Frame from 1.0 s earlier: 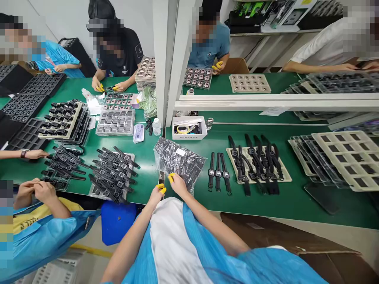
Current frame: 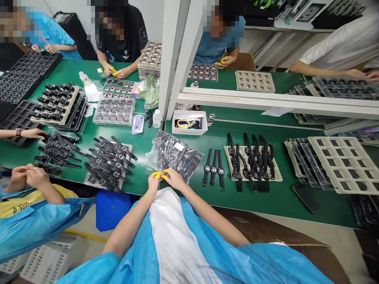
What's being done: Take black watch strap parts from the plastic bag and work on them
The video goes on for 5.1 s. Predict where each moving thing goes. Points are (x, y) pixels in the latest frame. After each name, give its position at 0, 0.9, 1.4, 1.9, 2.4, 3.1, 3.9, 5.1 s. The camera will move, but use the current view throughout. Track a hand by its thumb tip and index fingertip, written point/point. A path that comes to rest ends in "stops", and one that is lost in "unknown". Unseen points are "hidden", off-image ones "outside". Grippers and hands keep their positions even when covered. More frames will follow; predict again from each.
left hand: (161, 176)/(160, 173) (161, 174)/(159, 174) (162, 177)/(160, 175) (161, 177)/(159, 174) (160, 176)/(159, 174) (160, 175)/(160, 174) (158, 178)/(158, 176) (155, 172)/(154, 163)
right hand: (165, 175)/(163, 173) (164, 174)/(162, 177) (164, 175)/(162, 177) (164, 175)/(162, 177) (162, 176)/(162, 177) (163, 176)/(162, 176) (174, 165)/(174, 165) (189, 156)/(188, 156)

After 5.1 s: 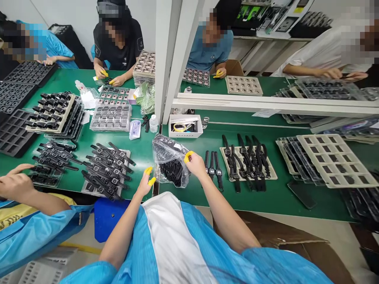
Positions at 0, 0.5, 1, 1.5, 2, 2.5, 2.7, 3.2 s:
black watch strap piece: hidden hidden hidden hidden (161, 172) (143, 208) (142, 210) (142, 217)
left hand: (154, 177)/(153, 168) (153, 169)/(154, 169) (149, 177)/(147, 171) (96, 196)/(96, 191) (89, 189)/(88, 191) unknown
right hand: (187, 159)/(186, 159) (186, 158)/(185, 158) (158, 168)/(156, 162) (158, 162)/(157, 160) (162, 175)/(162, 177) (143, 207)/(148, 210) (140, 223)/(145, 223) (140, 227)/(145, 226)

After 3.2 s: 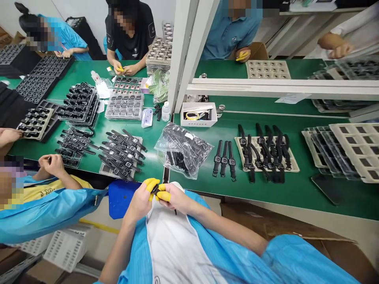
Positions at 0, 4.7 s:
black watch strap piece: (156, 190) (137, 182)
left hand: (148, 195)/(159, 182) (126, 187)/(131, 182)
right hand: (154, 196)/(159, 197) (146, 189)/(151, 192)

